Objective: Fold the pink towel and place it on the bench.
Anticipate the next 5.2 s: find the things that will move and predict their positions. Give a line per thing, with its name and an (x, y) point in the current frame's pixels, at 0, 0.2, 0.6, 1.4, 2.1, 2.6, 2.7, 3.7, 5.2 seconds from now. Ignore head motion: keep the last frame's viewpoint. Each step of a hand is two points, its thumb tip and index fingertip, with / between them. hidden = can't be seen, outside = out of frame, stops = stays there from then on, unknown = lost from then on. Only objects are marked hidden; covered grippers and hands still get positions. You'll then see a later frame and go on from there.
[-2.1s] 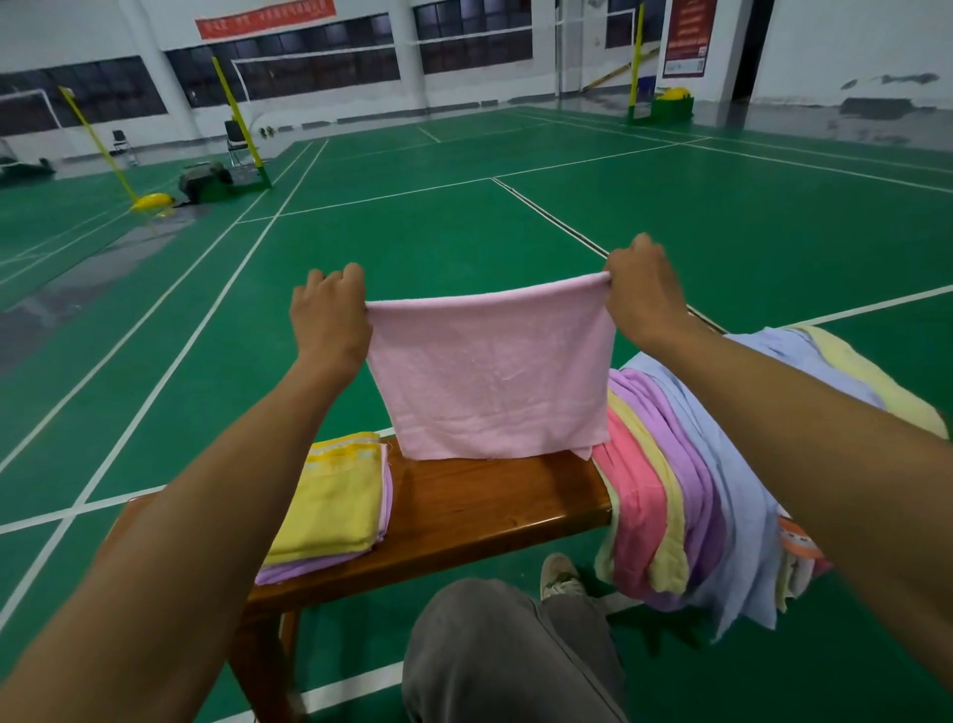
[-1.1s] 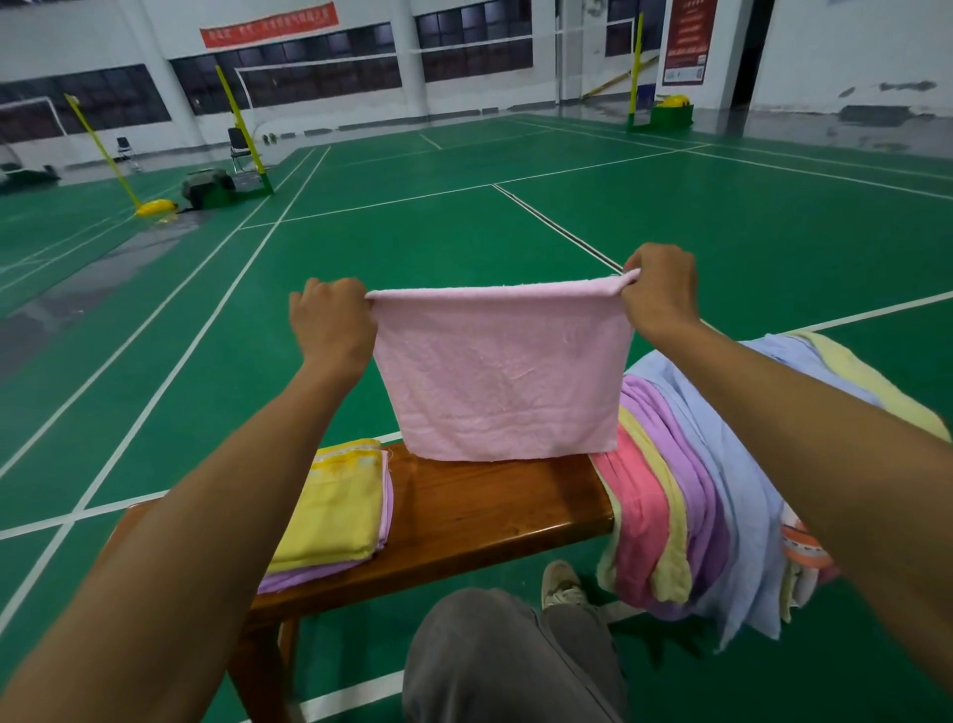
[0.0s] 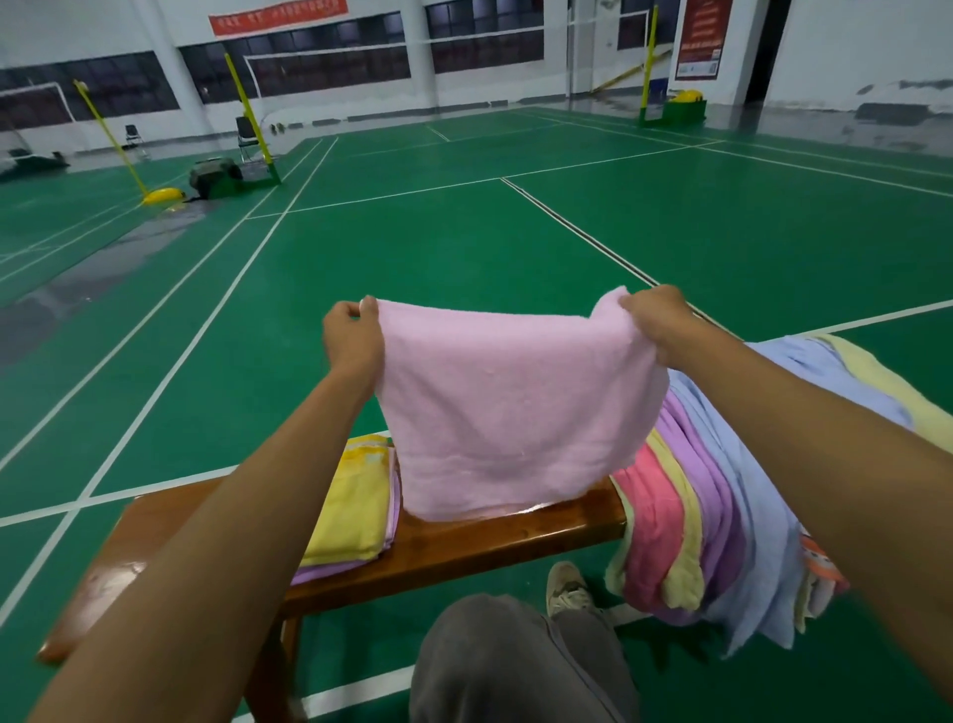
light pink towel: (509, 408) (509, 424) (483, 329) (519, 497) (518, 489) (521, 489) (521, 490) (510, 478) (470, 479)
left hand: (365, 299)/(370, 319) (356, 316)/(364, 333) (328, 285)/(339, 301) (391, 454)/(386, 468) (400, 433)/(393, 440) (495, 471)/(469, 444) (496, 471)/(468, 443) (546, 509)/(527, 467) (533, 478)/(516, 465)
right hand: (624, 303)/(630, 309) (617, 305)/(608, 315) (614, 276)/(610, 275) (622, 435)/(618, 444) (618, 429)/(629, 434) (582, 463)/(607, 452) (591, 461)/(610, 455) (583, 460)/(597, 464) (504, 423)/(511, 424)

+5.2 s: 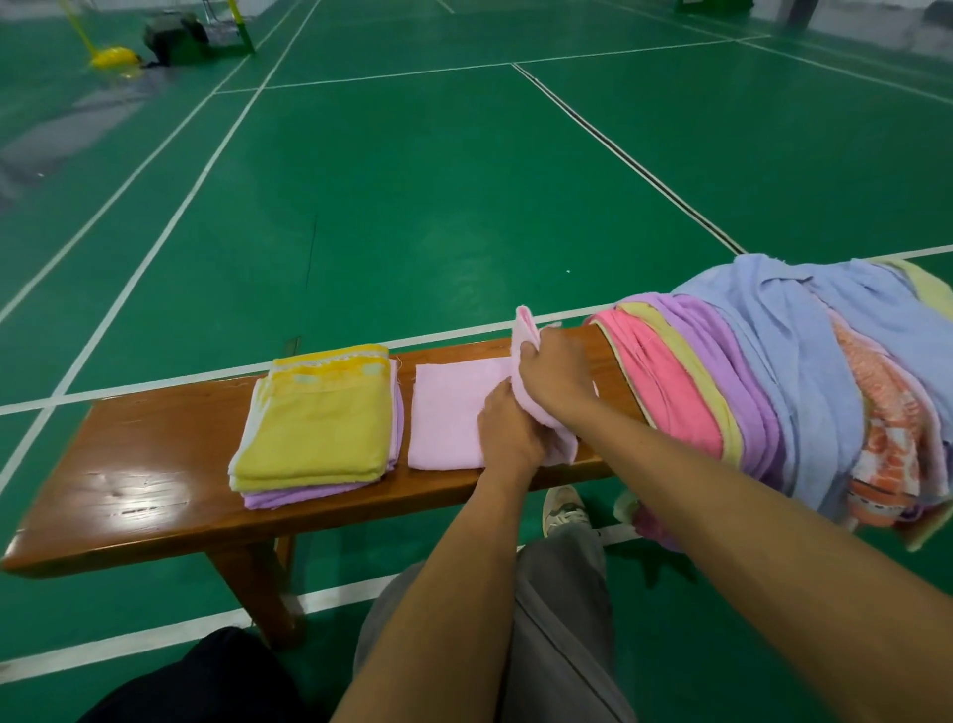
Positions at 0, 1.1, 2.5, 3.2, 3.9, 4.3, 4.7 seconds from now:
light pink towel: (484, 400) (510, 404) (490, 407) (477, 411) (473, 407) (469, 399) (478, 407)
left hand: (555, 401)/(535, 386) (492, 398)/(470, 392) (469, 389)/(449, 376) (435, 362)/(425, 381) (433, 396)/(407, 369) (471, 400)/(445, 370) (456, 398)/(400, 396)
right hand: (529, 338)/(535, 340) (569, 366)/(579, 377) (503, 419)/(488, 356) (474, 371)/(482, 339) (488, 389)/(492, 362) (476, 396)/(487, 359) (499, 395)/(535, 378)

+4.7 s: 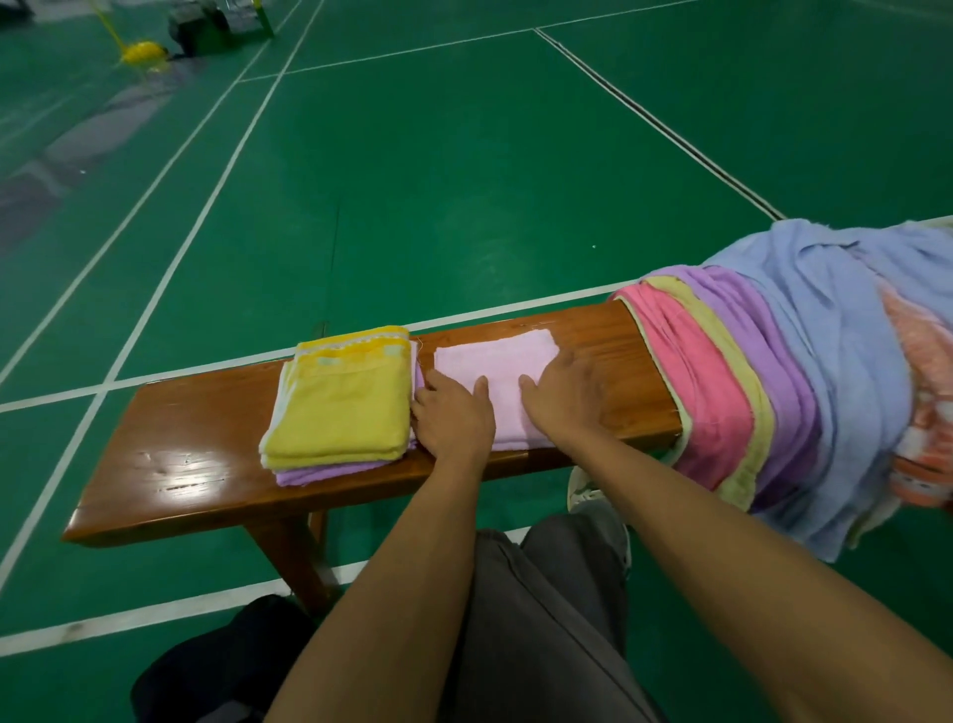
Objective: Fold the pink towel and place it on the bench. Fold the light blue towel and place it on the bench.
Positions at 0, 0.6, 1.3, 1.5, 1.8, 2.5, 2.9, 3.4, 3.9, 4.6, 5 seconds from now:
light pink towel: (502, 388) (409, 369) (334, 381) (330, 387) (330, 386) (347, 394) stops
light blue towel: (837, 358) (837, 358) (837, 358) (837, 358) (837, 358) (837, 358) (837, 358) (837, 358) (879, 280) (909, 388) (871, 381)
left hand: (480, 379)/(425, 378) (372, 340)/(364, 353) (299, 368)/(276, 367) (300, 380)/(258, 360) (336, 376)/(329, 346) (354, 351)/(339, 314) (483, 291)/(470, 253) (721, 302)/(706, 271) (841, 321)/(815, 302) (824, 329)/(831, 345) (800, 311)/(761, 323)
right hand: (523, 375)/(560, 358) (443, 341)/(452, 336) (381, 379)/(396, 364) (389, 385)/(414, 332) (348, 380)/(357, 340) (369, 363)/(378, 316) (495, 307)/(498, 259) (722, 314)/(727, 275) (847, 335)/(869, 307) (887, 223)/(873, 249) (942, 201)/(915, 220)

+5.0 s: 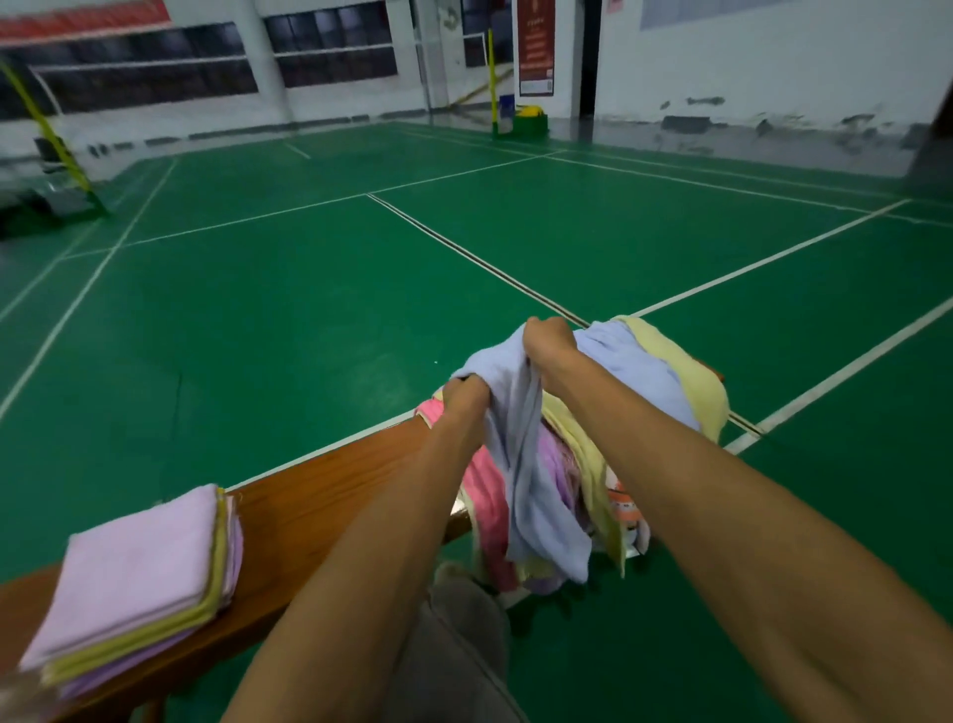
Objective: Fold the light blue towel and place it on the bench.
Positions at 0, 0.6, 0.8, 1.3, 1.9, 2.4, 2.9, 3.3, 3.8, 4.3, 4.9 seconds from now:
light blue towel: (521, 447) (396, 403) (363, 390) (336, 310) (328, 358) (322, 358) (314, 373) (284, 353) (284, 350) (269, 358) (256, 387)
left hand: (493, 406)/(482, 418) (335, 280)/(340, 297) (271, 283)/(285, 296) (198, 249)/(204, 256) (217, 309)/(242, 279) (195, 287)/(207, 294) (137, 244)/(143, 257) (120, 219)/(121, 235) (112, 244)/(109, 269) (101, 249)/(100, 274) (38, 264)/(43, 291)
right hand: (534, 329)/(537, 337) (441, 259)/(435, 286) (410, 260)/(417, 279) (401, 201)/(393, 259) (407, 237)/(413, 233) (411, 237)/(419, 233) (393, 222)/(410, 214) (388, 211)/(393, 201) (369, 227)/(363, 206) (376, 252)/(365, 231) (363, 236)/(361, 240)

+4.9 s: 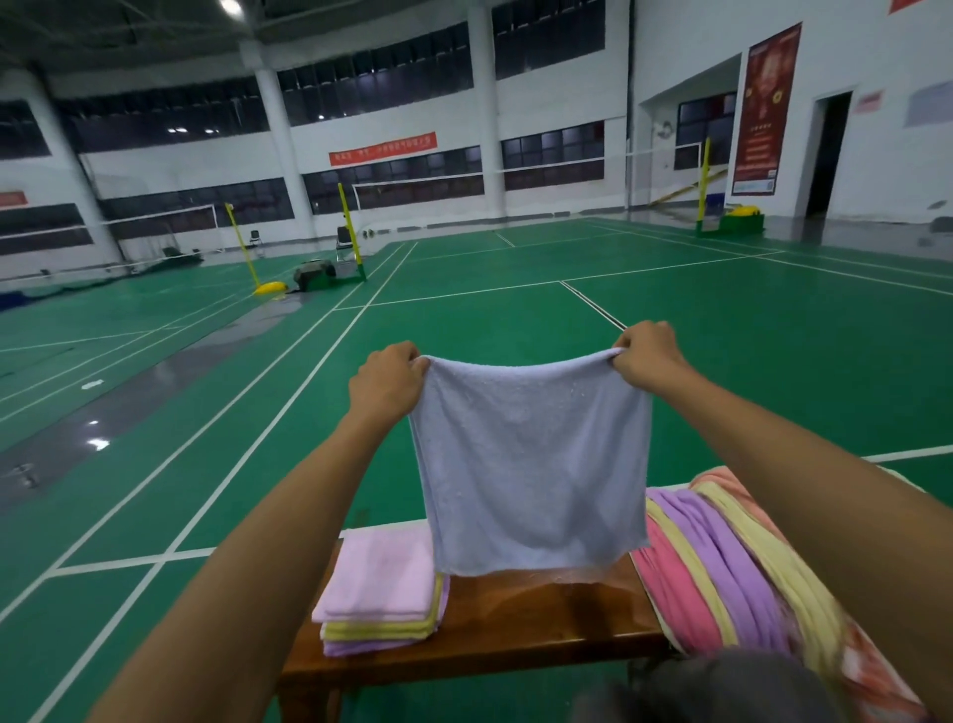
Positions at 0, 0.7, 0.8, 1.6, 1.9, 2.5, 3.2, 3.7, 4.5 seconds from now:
light blue towel: (533, 465) (550, 404) (552, 398) (535, 424) (530, 427) (536, 431) (546, 560) (546, 554) (540, 550)
left hand: (421, 352)/(415, 368) (437, 296)/(438, 310) (444, 294)/(444, 308) (432, 341)/(438, 355) (436, 351)/(441, 362) (441, 350)/(449, 362) (459, 542)/(453, 556) (450, 497)/(451, 510) (532, 550)/(527, 527)
right hand: (620, 356)/(615, 357) (638, 292)/(637, 300) (640, 287)/(637, 292) (602, 331)/(615, 332) (625, 342)/(612, 348) (628, 336)/(620, 342) (657, 553)/(650, 558) (629, 498)/(621, 508) (601, 532)/(625, 511)

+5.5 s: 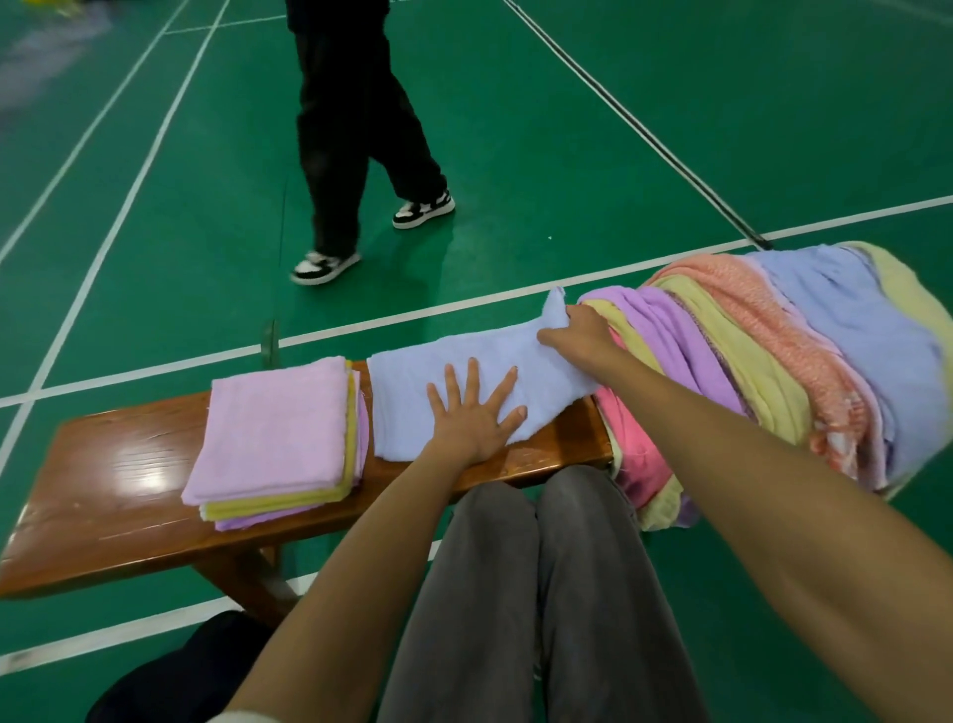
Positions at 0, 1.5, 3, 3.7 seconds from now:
light blue towel: (476, 385) (473, 405) (270, 427) (276, 424)
left hand: (520, 408)/(506, 367) (449, 382)/(423, 382) (212, 419)/(188, 408) (264, 393)/(230, 373)
right hand: (547, 334)/(552, 333) (486, 379)/(517, 380) (307, 409)/(325, 355) (279, 403)/(292, 361)

